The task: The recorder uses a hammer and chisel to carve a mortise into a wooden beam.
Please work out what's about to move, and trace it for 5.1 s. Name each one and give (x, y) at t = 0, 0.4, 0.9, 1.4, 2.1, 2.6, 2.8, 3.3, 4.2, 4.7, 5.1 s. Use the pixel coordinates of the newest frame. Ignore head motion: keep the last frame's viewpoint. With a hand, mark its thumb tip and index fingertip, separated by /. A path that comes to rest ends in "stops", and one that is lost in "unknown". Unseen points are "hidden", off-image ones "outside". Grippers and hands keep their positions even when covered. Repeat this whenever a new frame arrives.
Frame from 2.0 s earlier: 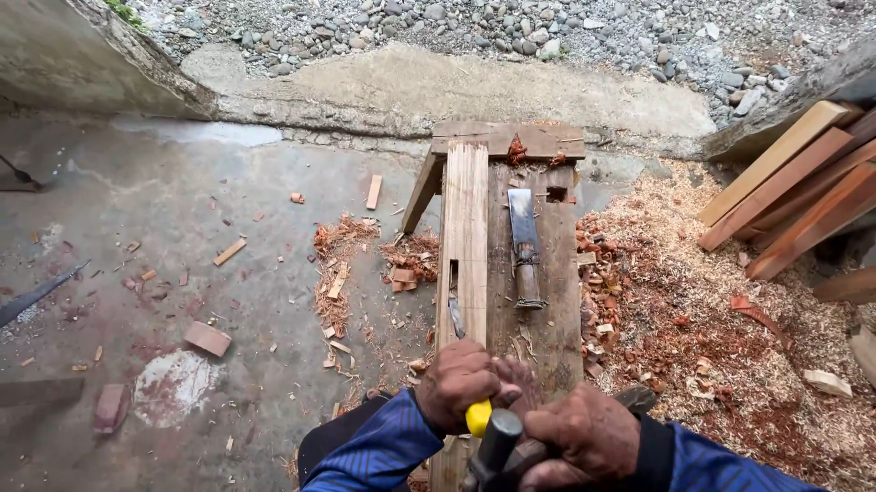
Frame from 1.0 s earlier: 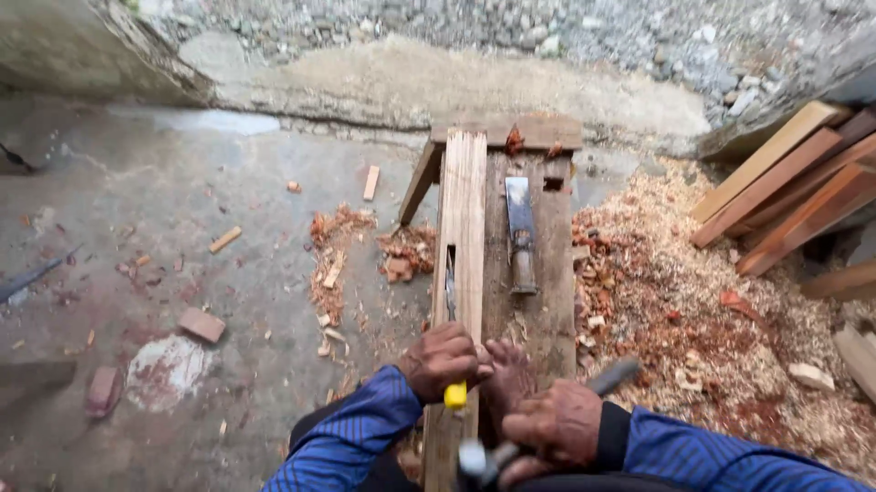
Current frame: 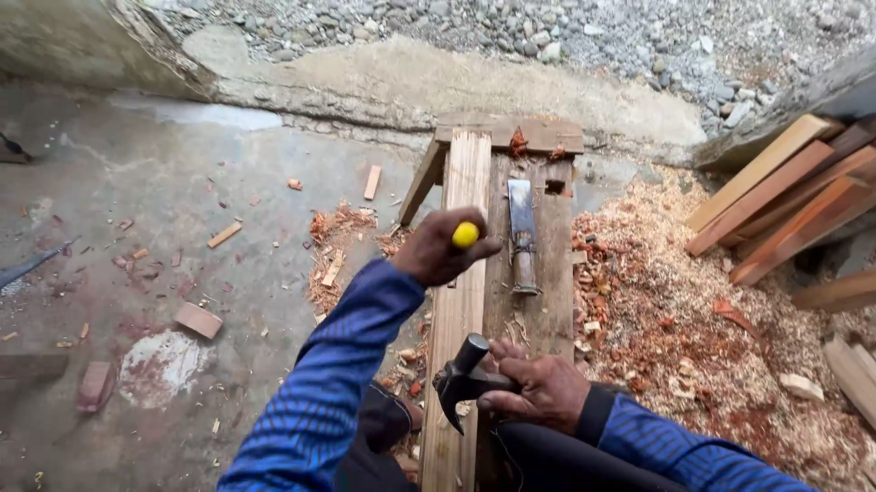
claw hammer with dark handle: (493, 383) (503, 414) (504, 416) (571, 321) (592, 255) (509, 278) (571, 284) (570, 282) (516, 267) (597, 250) (510, 283)
yellow-handled chisel: (461, 242) (434, 295) (406, 254) (467, 196) (480, 229) (473, 303) (469, 336) (450, 211) (462, 254) (470, 232) (477, 324)
left hand: (498, 246)/(481, 238) (481, 292)/(457, 285) (442, 251)/(431, 252) (509, 188)/(493, 197) (521, 230)/(502, 225) (502, 292)/(496, 277) (522, 359)/(493, 359) (490, 195)/(469, 215) (487, 254)/(466, 255) (507, 221)/(482, 233) (512, 342)/(503, 319)
right hand: (492, 405)/(491, 366) (501, 436)/(514, 412) (502, 438)/(484, 396) (579, 332)/(559, 345) (598, 262)/(568, 257) (512, 298)/(515, 309) (579, 298)/(575, 328) (578, 290)/(559, 322) (524, 288)/(529, 312) (608, 262)/(581, 282) (513, 292)/(522, 320)

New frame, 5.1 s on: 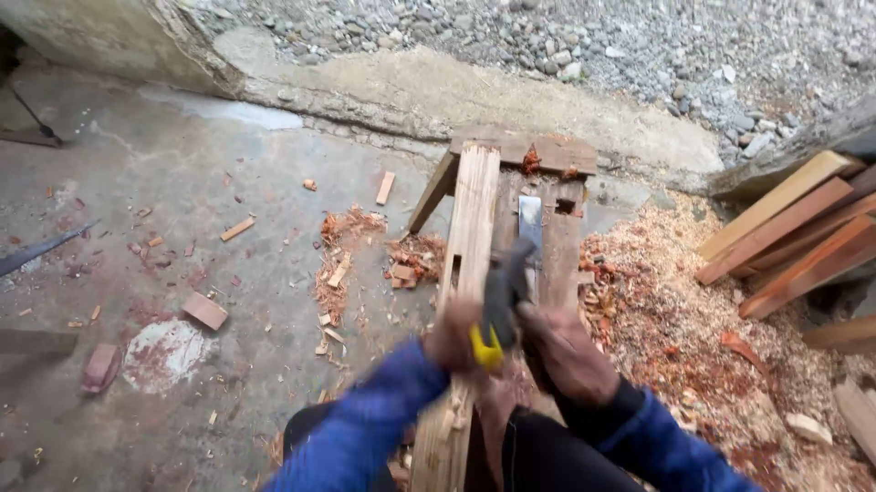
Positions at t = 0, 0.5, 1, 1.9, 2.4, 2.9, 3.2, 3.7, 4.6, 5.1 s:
claw hammer with dark handle: (515, 303) (572, 311) (623, 267) (686, 195) (541, 184) (476, 200) (473, 207) (577, 210) (557, 149) (538, 109)
yellow-handled chisel: (479, 342) (545, 341) (578, 325) (626, 261) (547, 244) (512, 252) (509, 192) (439, 162) (477, 179) (478, 182)
pale wooden beam with mortise: (464, 276) (464, 276) (454, 272) (450, 259) (444, 278) (459, 210) stops
left hand: (512, 363)/(504, 339) (603, 456)/(612, 436) (483, 341)/(437, 273) (485, 327)/(424, 275) (459, 345)/(412, 311) (496, 257)/(452, 217) (540, 199)/(535, 176) (470, 142)/(461, 165) (511, 166)/(506, 170) (507, 171)/(500, 181)
right hand: (516, 314)/(523, 342) (545, 354)/(556, 338) (568, 306)/(584, 298) (628, 222)/(647, 215) (525, 206)/(526, 199) (475, 225)/(473, 222) (473, 231)/(468, 227) (575, 208)/(556, 219) (556, 141)/(547, 173) (532, 108)/(551, 128)

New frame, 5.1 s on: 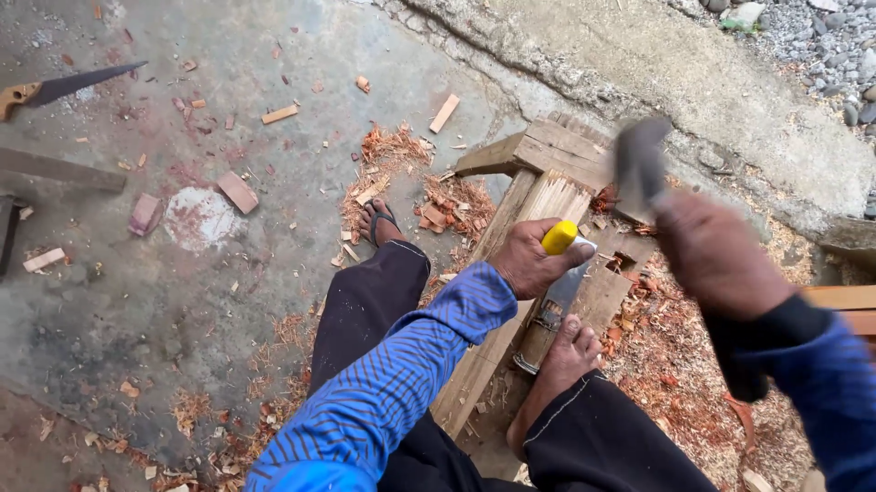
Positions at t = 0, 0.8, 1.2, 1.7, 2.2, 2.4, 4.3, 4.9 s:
claw hammer with dark handle: (664, 205) (591, 251) (673, 326) (704, 251) (610, 233) outside (577, 263) (619, 240)
yellow-handled chisel: (552, 246) (540, 242) (535, 323) (547, 233) (540, 229) (543, 231) hidden (529, 241)
left hand: (589, 255)/(577, 252) (584, 250)/(577, 242) (579, 332)/(544, 331) (589, 242)/(561, 252) (576, 237)/(559, 247) (577, 235)/(558, 242) (564, 239)/(552, 244) (556, 245)/(548, 239)
right hand: (657, 209)/(666, 230) (592, 255)/(598, 280) (637, 312)/(645, 329) (663, 300)/(673, 284) (640, 303)/(644, 280) (814, 194)/(835, 210) (618, 335)/(612, 304) (651, 305)/(652, 268)

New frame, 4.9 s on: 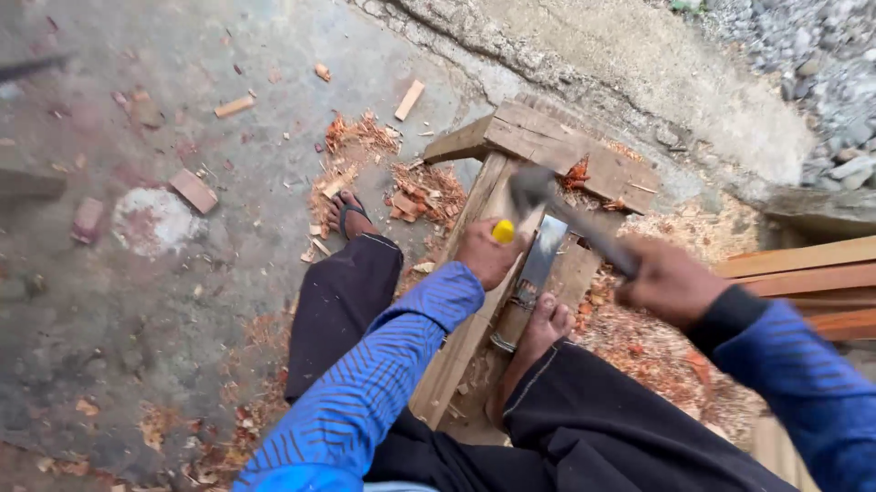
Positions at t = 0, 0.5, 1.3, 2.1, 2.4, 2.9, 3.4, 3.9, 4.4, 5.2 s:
claw hammer with dark handle: (586, 230) (548, 269) (609, 278) hidden hidden outside outside (541, 403) (565, 431) (510, 423)
yellow-handled chisel: (500, 236) (504, 243) (513, 255) (409, 303) (472, 308) (490, 330) (489, 344) (498, 377) (479, 382) hidden
left hand: (526, 238)/(518, 233) (522, 245)/(519, 222) (556, 274)/(523, 282) (451, 348)/(443, 315) (492, 334)/(476, 303) (545, 345)/(513, 341) (542, 361)/(510, 355) (522, 384)/(523, 360) (526, 391)/(505, 377) (509, 397)/(501, 384)
right hand: (620, 291)/(619, 255) (582, 335)/(588, 319) (599, 360)/(609, 345) unknown

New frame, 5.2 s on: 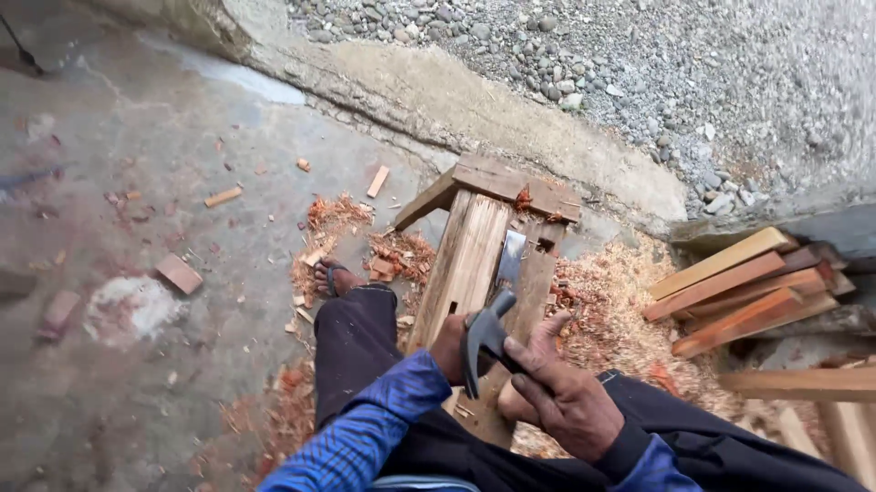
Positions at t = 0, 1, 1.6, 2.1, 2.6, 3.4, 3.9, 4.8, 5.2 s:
claw hammer with dark handle: (504, 350) (766, 291) (727, 301) (711, 310) (683, 314) (676, 295) (599, 328) (580, 335) (559, 330)
yellow-handled chisel: hidden (452, 385) (453, 384) (445, 376) (437, 388) (458, 357) (555, 340) (553, 357) (553, 374)
left hand: (499, 343)/(491, 335) (486, 432)/(456, 419) (478, 415)/(462, 400) (453, 441)/(442, 419) (424, 404)/(438, 372) (463, 351)/(457, 361) (542, 326)/(567, 334) (558, 390)/(589, 351) (591, 407)/(579, 374)
right hand: (527, 383)/(517, 341) (765, 322)/(762, 274) (738, 319)/(718, 277) (717, 330)/(694, 306) (694, 329)/(654, 298) (688, 315)/(629, 282) (547, 367)/(560, 343) (573, 367)/(565, 360) (574, 365)/(561, 361)

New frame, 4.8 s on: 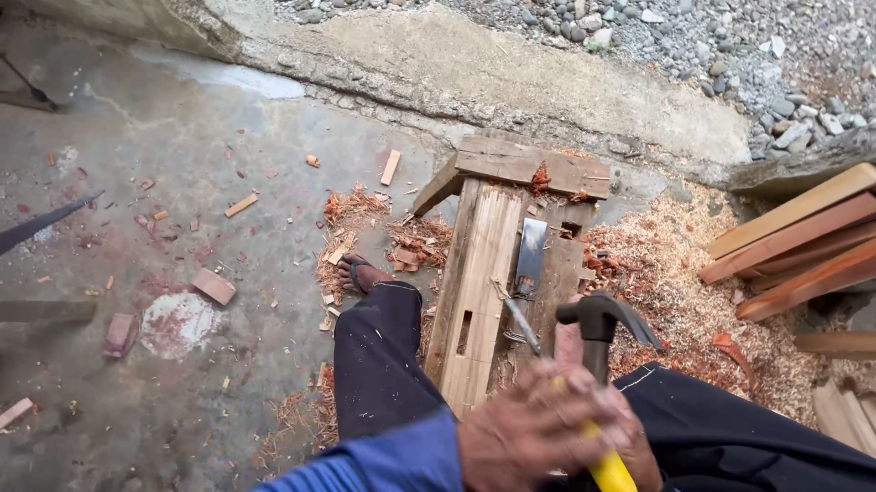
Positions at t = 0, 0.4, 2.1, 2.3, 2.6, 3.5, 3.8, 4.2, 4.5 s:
claw hammer with dark handle: (597, 353) (574, 345) hidden (853, 430) (806, 416) (669, 377) (651, 398) (639, 394) (624, 397)
yellow-handled chisel: (564, 390) (558, 428) (420, 312) (417, 319) (408, 287) (408, 327) (419, 310) (409, 329) (407, 340)
left hand: (568, 439)/(599, 400) (604, 471)/(587, 431) (460, 315)/(440, 317) (464, 333)/(433, 304) (434, 290)/(438, 279) (449, 322)/(427, 334) (450, 319)/(438, 298) (449, 330)/(433, 327) (447, 342)/(434, 340)
right hand: (590, 392)/(582, 381) (592, 387)/(578, 380) outside (791, 425)/(807, 464) unknown

